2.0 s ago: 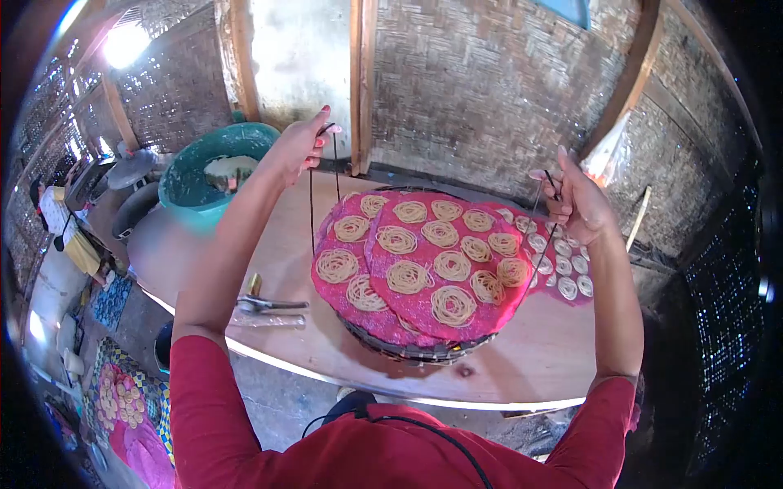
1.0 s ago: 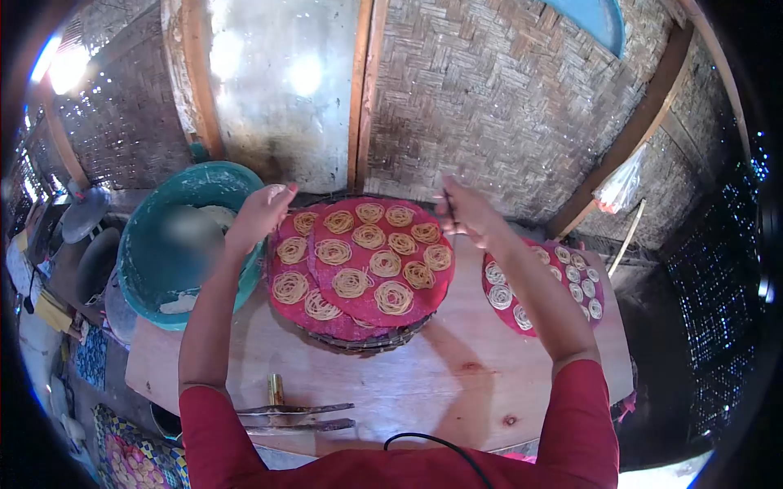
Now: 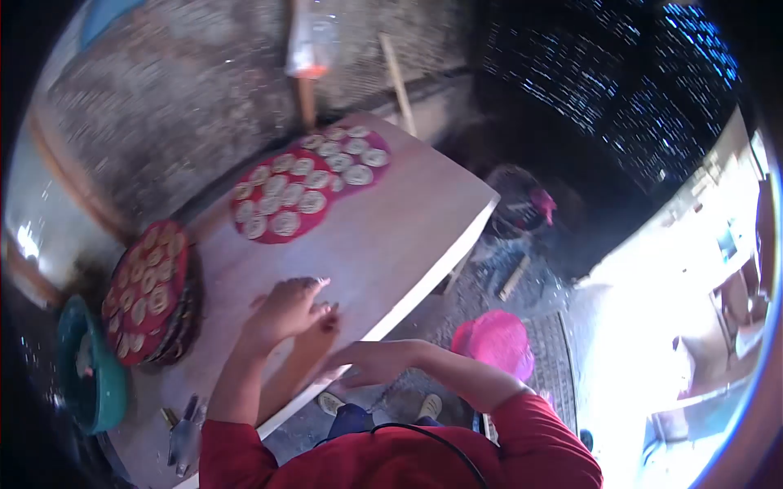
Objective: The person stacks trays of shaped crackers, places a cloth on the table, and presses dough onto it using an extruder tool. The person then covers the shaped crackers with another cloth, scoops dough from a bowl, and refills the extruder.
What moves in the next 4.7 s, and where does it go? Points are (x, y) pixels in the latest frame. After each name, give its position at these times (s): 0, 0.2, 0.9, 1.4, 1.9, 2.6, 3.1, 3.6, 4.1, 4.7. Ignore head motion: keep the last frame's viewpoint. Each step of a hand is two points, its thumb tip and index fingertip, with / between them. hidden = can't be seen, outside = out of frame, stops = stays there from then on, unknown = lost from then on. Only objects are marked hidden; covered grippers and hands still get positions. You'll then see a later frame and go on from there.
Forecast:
round pink mesh cloth: (495, 341) (495, 341) (477, 349) (493, 349) (410, 263) (83, 308) (156, 326) (152, 332) stops
two-handled dough extruder with brass nozzle: (182, 435) (182, 435) (182, 435) (182, 435) (182, 435) (182, 435) (182, 435) (83, 394) (68, 368) (112, 343)
left hand: (325, 306)/(324, 278) (381, 310)/(391, 276) (352, 286)/(356, 260) (360, 285)/(367, 260) (340, 284)/(346, 258) (160, 399)/(160, 389) (152, 391)/(154, 383) (122, 386)/(107, 364) (84, 365)/(80, 353) (86, 300)/(92, 302)
right hand: (339, 383)/(322, 374) (456, 374)/(447, 374) (487, 369)/(500, 380) (511, 369)/(518, 366) (400, 269)/(400, 253) (91, 256)/(94, 236) (194, 311)/(196, 294) (186, 308)/(186, 286) (130, 395)/(117, 362) (113, 339)/(130, 369)

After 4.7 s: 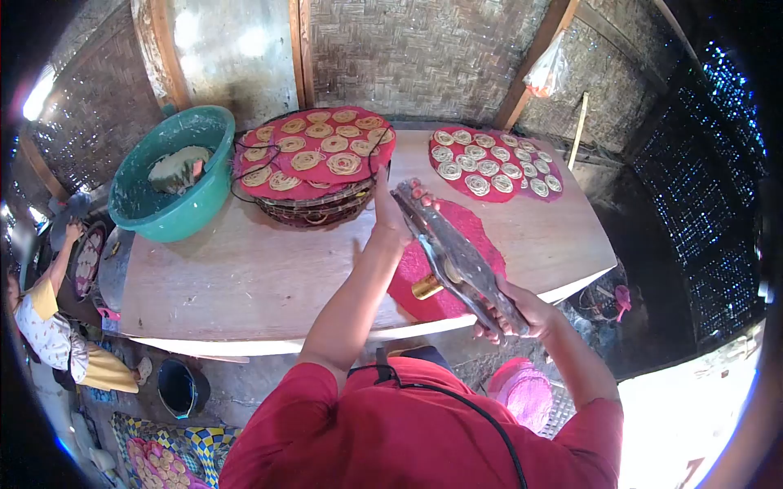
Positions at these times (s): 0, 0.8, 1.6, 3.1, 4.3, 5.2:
two-handled dough extruder with brass nozzle: (455, 262) (456, 260) (454, 261) (522, 232) stops
left hand: (379, 161)/(414, 178) (372, 184)/(392, 200) (395, 209)/(419, 218) (399, 307)/(399, 296) (415, 302)/(412, 296) (420, 295)/(417, 288)
right hand: (504, 268)/(469, 307) (497, 258)/(504, 302) (502, 268)/(505, 303) (534, 253)/(516, 263) stops

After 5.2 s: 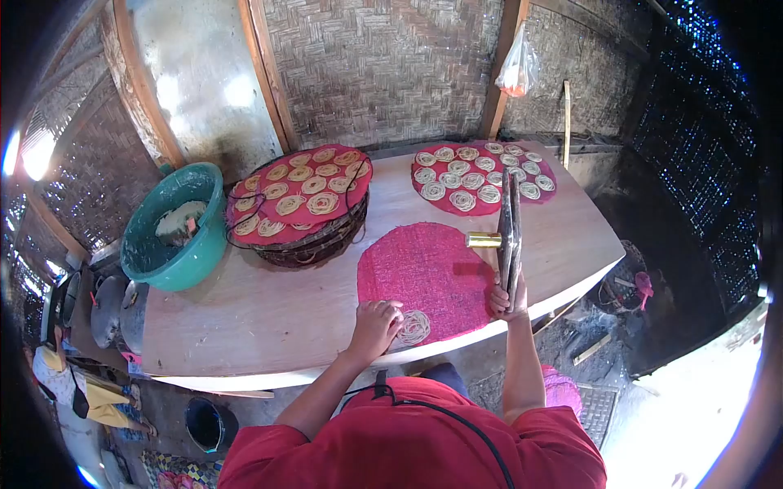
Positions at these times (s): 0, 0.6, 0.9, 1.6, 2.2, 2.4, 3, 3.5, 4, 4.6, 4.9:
two-handled dough extruder with brass nozzle: (508, 241) (441, 251) (390, 293) (402, 321) (361, 304) (320, 315) (115, 310) (118, 306) (113, 310) (118, 310) (121, 309)
dough-covered spatula: (191, 226) (191, 226) (191, 226) (191, 226) (191, 226) (191, 226) (185, 238) (213, 244) (205, 226) (200, 251) (179, 226)
left hand: (403, 321)/(399, 315) (407, 281)/(397, 250) (417, 314)/(419, 315) (422, 334)/(415, 326) (356, 317)/(342, 294) (329, 309)/(297, 290) (123, 304)/(107, 299) (127, 298)/(116, 288) (121, 301)/(105, 294) (127, 300)/(110, 292) (130, 299)/(112, 290)
right hand: (521, 261)/(499, 276) (484, 247)/(470, 288) (428, 246)/(446, 254) (337, 230)/(320, 216) (481, 166)/(482, 180) (415, 214)/(406, 220) (168, 230)/(169, 219) (202, 222)/(206, 218) (185, 203)/(190, 201) (185, 233)/(188, 231) (168, 206)/(169, 210)

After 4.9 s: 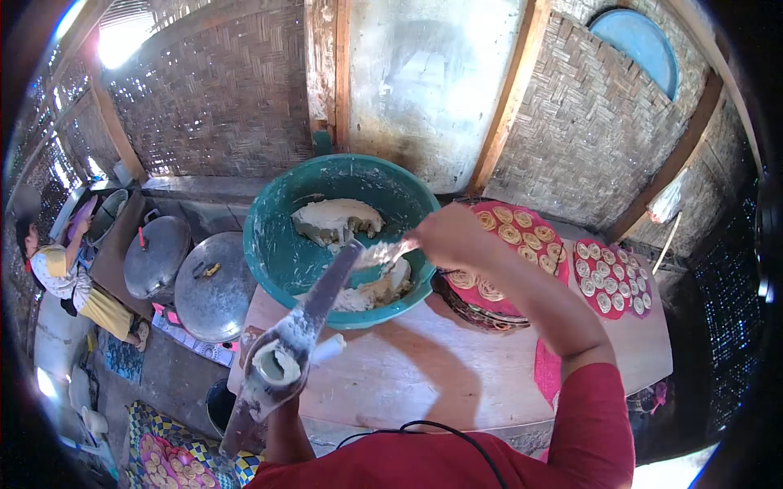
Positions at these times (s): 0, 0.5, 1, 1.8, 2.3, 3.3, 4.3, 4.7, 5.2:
two-handled dough extruder with brass nozzle: (283, 358) (509, 396) (621, 393) (601, 364) (620, 388) (621, 379) outside outside (449, 380)
dough-covered spatula: (389, 251) (616, 361) (651, 395) (660, 375) (650, 383) (640, 362) (625, 325) (403, 250) (435, 237)
left hand: (301, 343)/(269, 324) (524, 389)/(529, 371) (629, 393)/(626, 380) (616, 360)/(615, 348) (628, 385)/(625, 374) (636, 371)/(637, 362) (434, 485)/(414, 483) outside (421, 353)/(432, 344)
right hand: (433, 243)/(422, 244) (672, 352)/(663, 338) (658, 408)/(659, 399) (677, 386)/(679, 375) (659, 396)/(659, 386) (640, 403)/(646, 391) (651, 364)/(640, 349) (451, 249)/(441, 243) (513, 368)/(475, 408)

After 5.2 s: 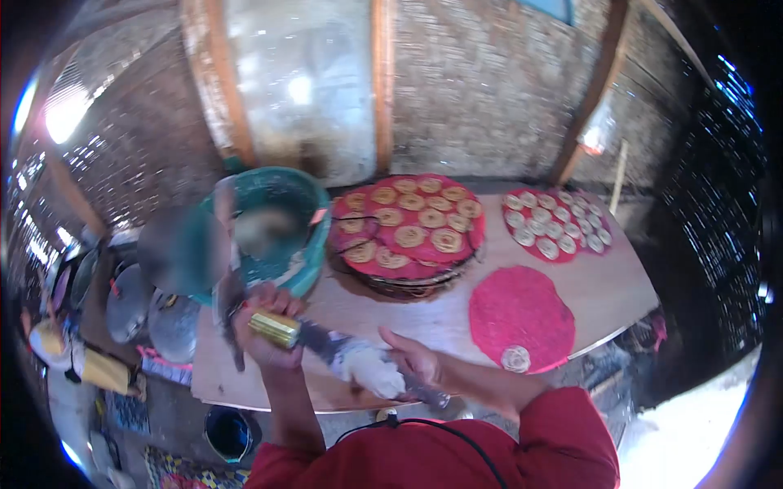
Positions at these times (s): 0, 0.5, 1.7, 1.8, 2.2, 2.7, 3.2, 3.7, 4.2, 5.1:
two-handled dough extruder with brass nozzle: (294, 335) (570, 330) (604, 253) (599, 249) (564, 261) (580, 251) (578, 252) (568, 253) (563, 249) (585, 273)
left hand: (246, 305)/(256, 298) (548, 335)/(552, 322) (606, 195)/(576, 185) (599, 187)/(574, 182) (548, 210)/(538, 215) (566, 196)/(559, 202) (565, 194)/(559, 202) (558, 202)/(552, 204) (553, 193)/(546, 199) (574, 218)/(564, 221)
right hand: (384, 325)/(354, 370) (632, 337)/(621, 322) (610, 298)/(602, 280) (610, 285)/(596, 284) (588, 273)/(577, 290) (600, 267)/(594, 285) (595, 273)/(589, 289) (582, 277)/(578, 287) (577, 274)/(571, 283) (604, 294)/(597, 311)

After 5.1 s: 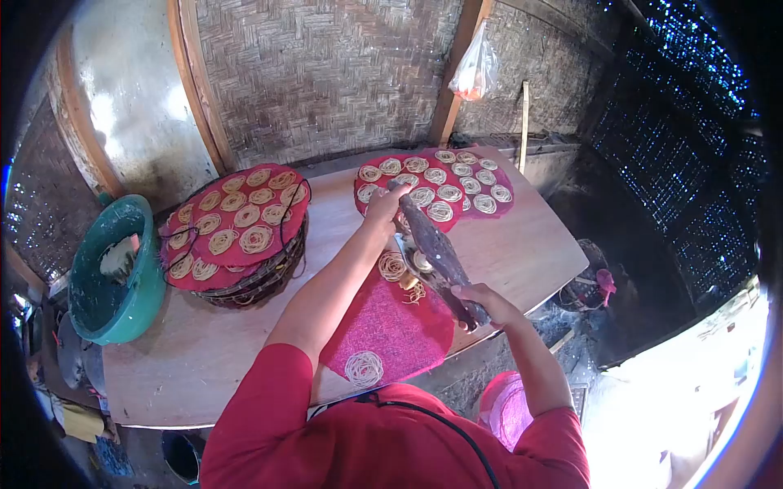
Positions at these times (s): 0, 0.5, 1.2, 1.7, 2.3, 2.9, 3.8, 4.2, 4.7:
two-handled dough extruder with brass nozzle: (431, 254) (436, 250) (427, 258) (448, 267) (452, 288) (453, 295) (460, 316) (442, 324) (442, 329)
left hand: (411, 181)/(399, 187) (415, 176)/(405, 184) (407, 194)/(399, 199) (417, 188)/(408, 197) (418, 208)/(413, 216) (419, 211)/(411, 213) (372, 193)/(418, 203) (363, 245)/(388, 258) (353, 242)/(375, 257)
right hand: (457, 284)/(454, 306) (463, 283)/(464, 301) (450, 295)/(453, 305) (485, 288)/(470, 317) (485, 308)/(483, 341) (487, 320)/(489, 348) (513, 333)/(489, 360) (481, 330)/(474, 364) (487, 335)/(484, 368)

